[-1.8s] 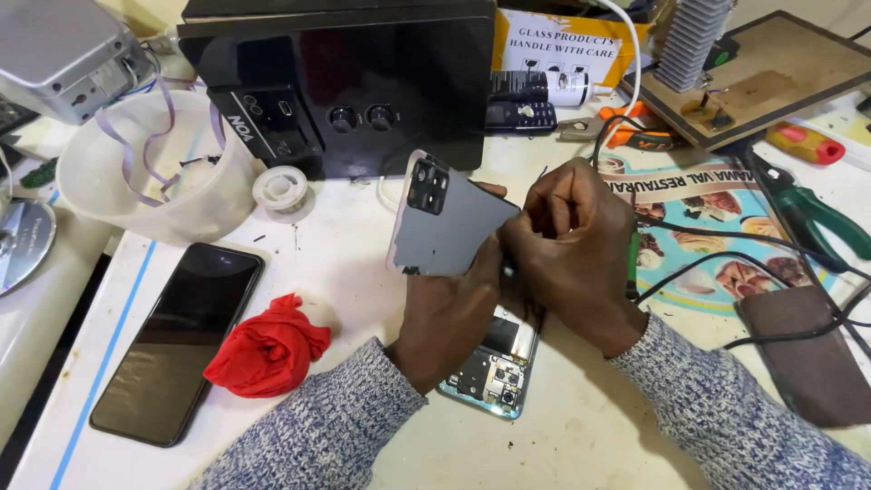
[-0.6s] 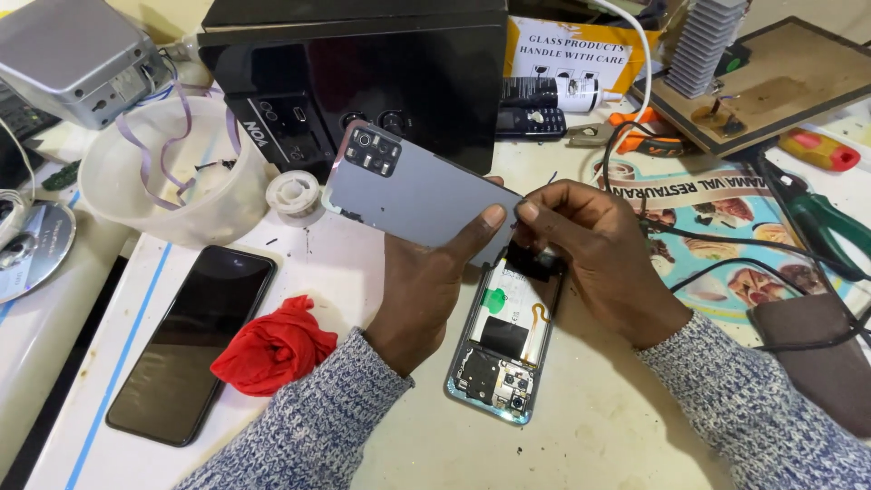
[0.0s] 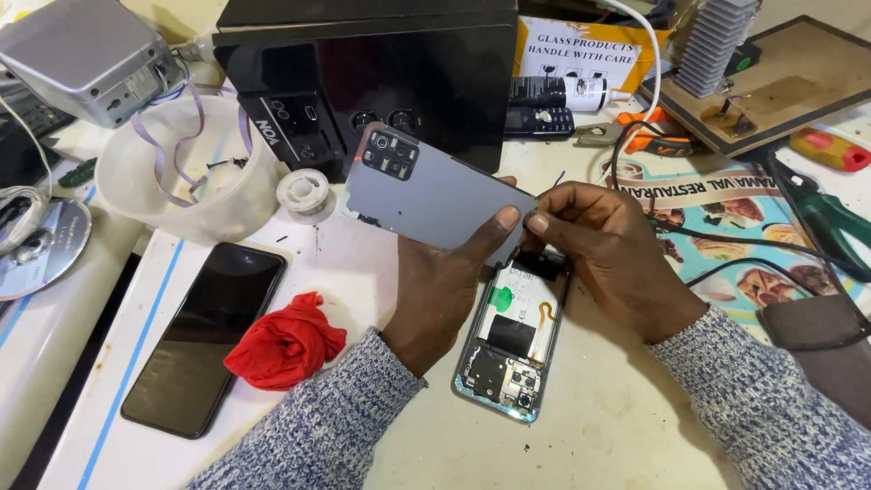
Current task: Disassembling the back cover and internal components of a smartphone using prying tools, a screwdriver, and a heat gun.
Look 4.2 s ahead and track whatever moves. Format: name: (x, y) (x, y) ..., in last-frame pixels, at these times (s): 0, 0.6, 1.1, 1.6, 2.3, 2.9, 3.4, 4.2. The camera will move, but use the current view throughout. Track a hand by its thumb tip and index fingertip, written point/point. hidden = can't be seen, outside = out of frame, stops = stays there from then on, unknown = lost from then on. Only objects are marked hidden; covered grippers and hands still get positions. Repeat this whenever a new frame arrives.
grey phone back cover: (435, 195) (388, 194) (388, 231) (389, 264) stops
opened smartphone with exposed internals: (514, 331) (514, 331) (514, 331) (518, 300) (502, 256) (519, 279) (540, 266) (467, 218)
green-handled screwdriver: hidden (644, 268) (796, 155) (704, 365) (723, 289) (629, 248) (655, 219) (637, 296)
left hand: (510, 212)/(494, 182) (412, 247)/(387, 171) (500, 259)/(439, 234) (540, 325)/(498, 217) (540, 245)/(511, 180) (534, 243)/(513, 196) (536, 244)/(503, 211) (415, 166)/(509, 182)
right hand: (531, 221)/(532, 215) (674, 261)/(628, 244) (803, 172)/(810, 140) (687, 334)/(686, 406) (690, 268)/(621, 268) (561, 272)/(628, 270) (588, 223)/(640, 233) (663, 243)/(603, 300)

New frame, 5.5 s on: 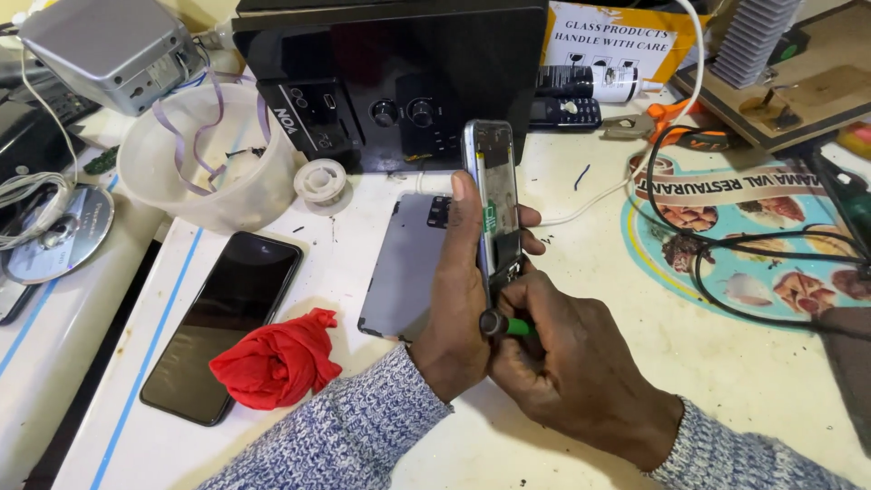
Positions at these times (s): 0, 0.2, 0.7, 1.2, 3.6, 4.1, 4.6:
opened smartphone with exposed internals: (495, 211) (501, 216) (489, 219) (496, 211) (519, 228) stops
green-handled screwdriver: (514, 327) (513, 339) (553, 321) (518, 343) (619, 315) stops
left hand: (457, 183)/(534, 223) (463, 179)/(540, 226) (439, 168)/(529, 212) (453, 177)/(539, 226) (474, 165)/(569, 209) (479, 165)/(570, 204) (470, 169)/(565, 204)
right hand: (510, 343)/(505, 318) (511, 352)/(511, 327) (499, 321)/(491, 295) (513, 354)/(505, 328) unknown

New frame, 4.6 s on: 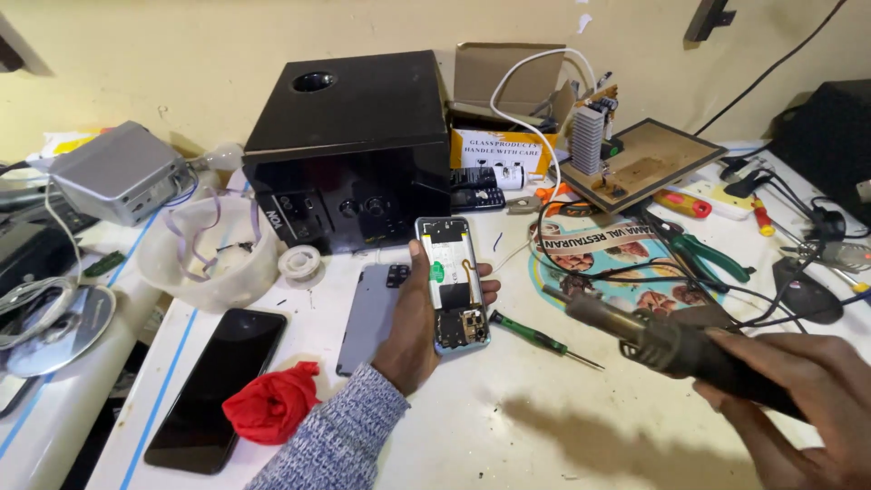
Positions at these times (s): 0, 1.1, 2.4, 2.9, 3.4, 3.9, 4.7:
opened smartphone with exposed internals: (453, 283) (451, 279) (466, 249) (468, 253) (470, 257) (479, 273) (468, 256)
black heat gun: (694, 354) (692, 389) (637, 327) (631, 367) (623, 397) (627, 387) (634, 279)
left hand: (413, 244)/(484, 263) (437, 240)/(478, 261) (467, 232)/(484, 228) (479, 237)/(485, 225) (485, 247)/(489, 236) (499, 258)/(460, 240) (451, 228)/(439, 223)
right hand: (702, 380)/(720, 328) (736, 407)/(727, 356) (670, 332)/(660, 329) (620, 365)/(643, 357) (629, 393)/(647, 377) (631, 375)/(652, 367) (632, 273)/(655, 262)

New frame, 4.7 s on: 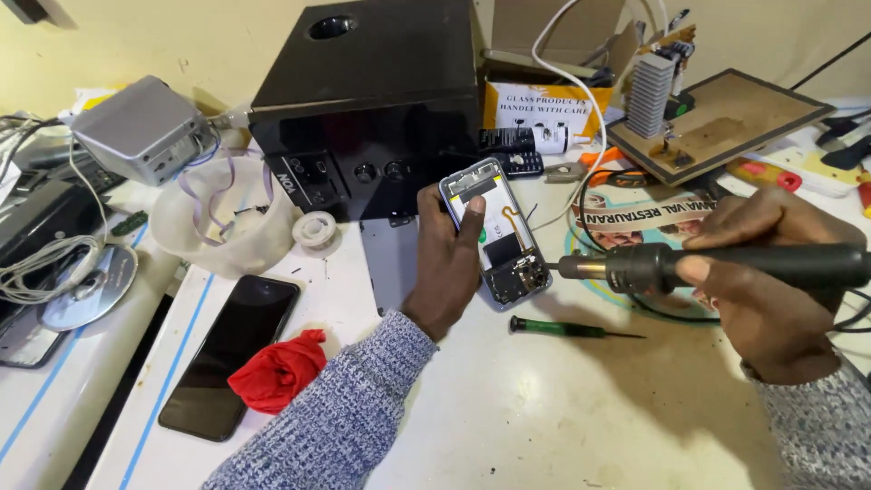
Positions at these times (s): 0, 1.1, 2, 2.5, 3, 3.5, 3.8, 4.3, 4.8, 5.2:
opened smartphone with exposed internals: (495, 231) (492, 230) (461, 244) (486, 252) (486, 245) (486, 247) (487, 247) (487, 242) (521, 186) (518, 186)
black heat gun: (694, 268) (652, 316) (702, 234) (654, 344) (716, 297) (675, 329) (690, 317) (667, 329) (679, 289) (688, 286)
left hand: (477, 199)/(464, 192) (475, 200)/(460, 187) (441, 204)/(431, 198) (482, 229)/(456, 209) (487, 239)/(451, 205) (487, 240)/(452, 205) (488, 239)/(453, 206) (489, 236)/(452, 199) (526, 185)/(502, 133) (520, 203)/(505, 159)
right hand: (692, 261)/(723, 250) (627, 313)/(643, 308) (719, 238)/(693, 209) (660, 339)/(648, 323) (715, 282)/(726, 275) (670, 313)/(674, 306) (686, 301)/(694, 291) (661, 316)/(664, 307) (673, 272)/(688, 258) (678, 279)/(695, 264)

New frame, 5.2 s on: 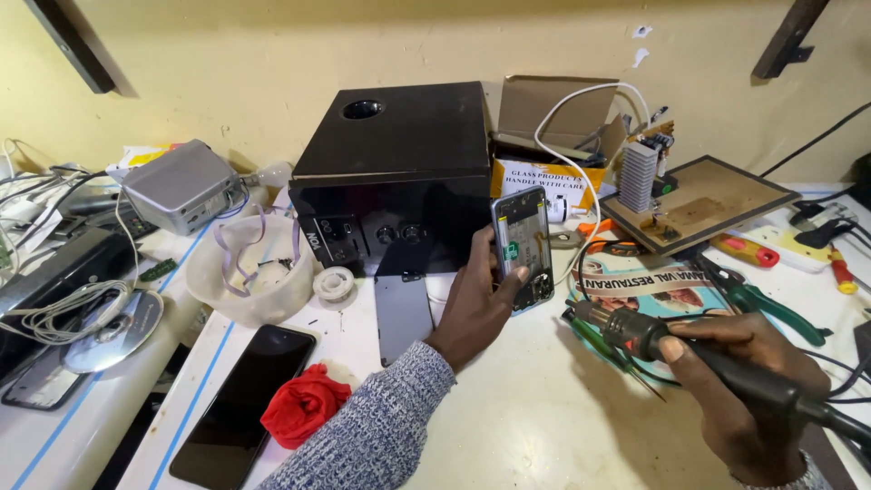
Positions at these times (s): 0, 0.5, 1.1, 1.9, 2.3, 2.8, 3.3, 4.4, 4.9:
opened smartphone with exposed internals: (524, 250) (523, 245) (526, 244) (524, 240) (527, 241) (526, 241) (524, 234) (490, 252) (512, 249)
black heat gun: (680, 350) (674, 352) (687, 361) (690, 347) (710, 351) (665, 374) (696, 348) (691, 359) (685, 359)
left hand: (526, 266)/(511, 226) (522, 261)/(516, 243) (529, 266)/(525, 238) (523, 262)/(522, 243) (526, 264)/(527, 242) (524, 263)/(526, 242) (514, 254)/(518, 236) (465, 230)/(440, 214) (486, 246)/(457, 202)
right hand: (671, 342)/(685, 329) (670, 338)/(669, 328) (676, 347)/(688, 333) (692, 333)/(695, 323) (699, 330)/(717, 326) (658, 367)/(664, 350) (691, 327)/(706, 321) (690, 344)/(700, 331) (683, 343)/(695, 333)

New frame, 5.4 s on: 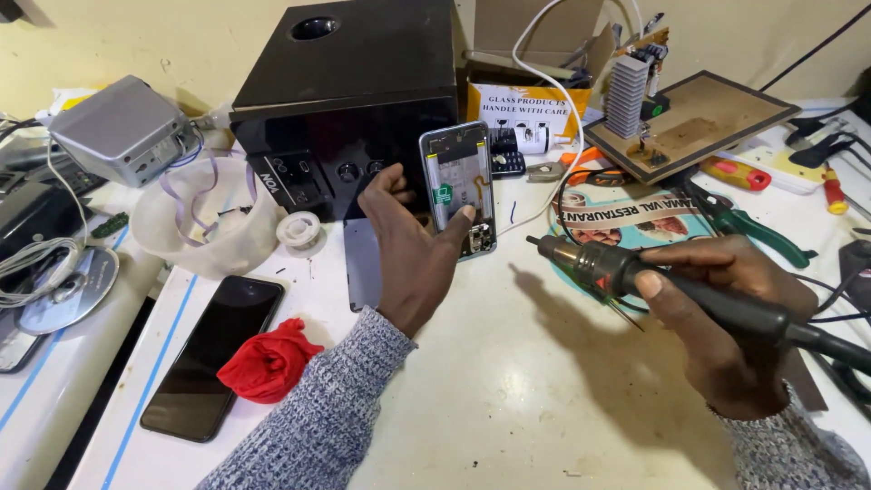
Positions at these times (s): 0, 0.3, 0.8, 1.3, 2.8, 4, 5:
black heat gun: (653, 283) (599, 305) (564, 327) (604, 307) (597, 322) (560, 337) (590, 323)
left hand: (467, 213)/(404, 173) (470, 220)/(471, 196) (483, 223)/(486, 200) (479, 221)/(483, 199) (478, 226)/(471, 199) stops
right hand: (650, 280)/(661, 258) (590, 306)/(600, 272) (556, 344)/(548, 321) (590, 304)/(600, 278) (602, 323)/(584, 315) (547, 348)/(537, 339) (572, 319)/(582, 297)

